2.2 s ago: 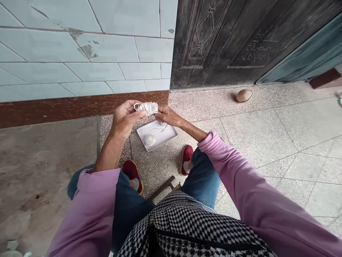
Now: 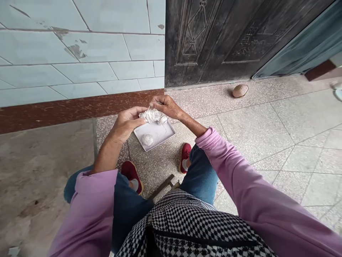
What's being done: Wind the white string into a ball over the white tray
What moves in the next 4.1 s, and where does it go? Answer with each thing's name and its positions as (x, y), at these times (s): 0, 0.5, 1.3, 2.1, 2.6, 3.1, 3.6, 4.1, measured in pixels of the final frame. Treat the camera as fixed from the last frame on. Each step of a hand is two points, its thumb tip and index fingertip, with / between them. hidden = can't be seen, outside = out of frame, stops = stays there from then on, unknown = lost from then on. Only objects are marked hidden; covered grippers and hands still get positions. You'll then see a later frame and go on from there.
white string bundle: (151, 116) (142, 103) (137, 107) (132, 102) (151, 113) (135, 104) (150, 113) (140, 103)
left hand: (149, 120)/(146, 111) (147, 108)/(140, 101) (142, 112)/(133, 110) (140, 102)/(128, 104) (154, 118)/(151, 111) (141, 104)/(128, 103) (150, 118)/(148, 111) (144, 106)/(134, 98)
right hand: (142, 102)/(152, 109) (138, 108)/(143, 111) (142, 117)/(150, 122) (140, 122)/(146, 128) (146, 91)/(159, 101) (139, 125)/(143, 129) (140, 95)/(157, 106) (140, 111)/(149, 114)

